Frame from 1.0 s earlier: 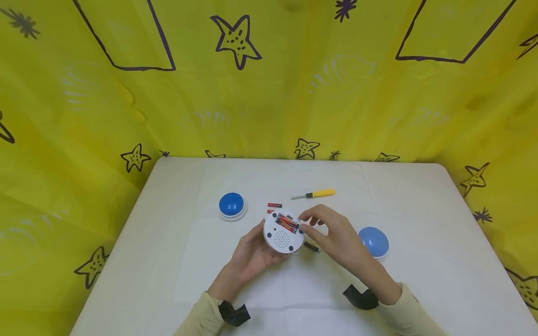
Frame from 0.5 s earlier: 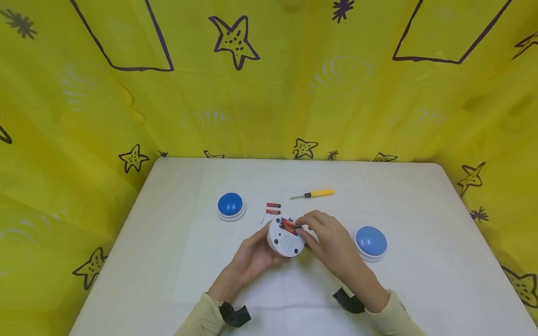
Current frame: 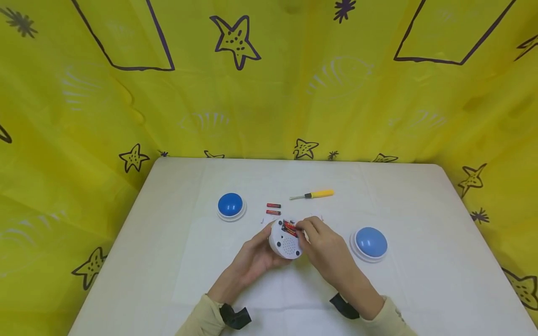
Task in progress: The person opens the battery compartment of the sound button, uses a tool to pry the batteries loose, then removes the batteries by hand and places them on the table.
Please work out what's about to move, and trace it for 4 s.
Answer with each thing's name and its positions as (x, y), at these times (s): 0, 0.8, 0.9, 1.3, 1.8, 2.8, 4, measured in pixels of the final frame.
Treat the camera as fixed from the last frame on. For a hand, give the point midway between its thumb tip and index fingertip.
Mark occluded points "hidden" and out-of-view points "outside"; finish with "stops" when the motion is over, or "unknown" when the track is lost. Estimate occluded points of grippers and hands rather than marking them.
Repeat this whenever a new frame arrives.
green and white sound button: (286, 239) (283, 240) (283, 240) (277, 237) (271, 234) (270, 233) (277, 236)
red and black battery: (290, 226) (293, 230) (295, 231) (307, 227) (308, 226) (304, 227) hidden
left hand: (281, 224) (278, 224) (277, 224) (271, 221) (265, 220) (264, 220) (271, 224)
right hand: (302, 233) (305, 235) (306, 236) (316, 234) (317, 234) (314, 231) (297, 231)

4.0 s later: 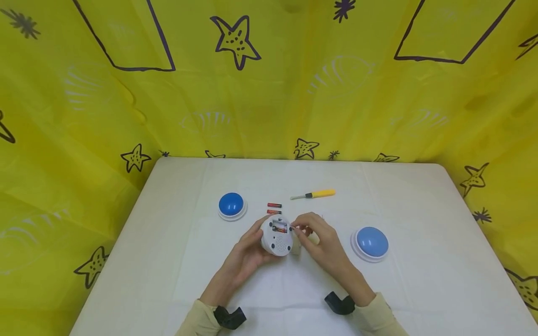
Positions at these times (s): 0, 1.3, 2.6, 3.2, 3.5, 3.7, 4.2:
green and white sound button: (277, 235) (281, 243) (273, 240) (266, 237) stops
red and black battery: (280, 230) hidden (294, 238) (314, 220) (311, 212) (307, 208) (300, 208)
left hand: (272, 223) (279, 230) (268, 227) (261, 224) stops
right hand: (298, 230) (287, 239) (303, 243) (324, 226) (321, 217) (316, 212) (308, 210)

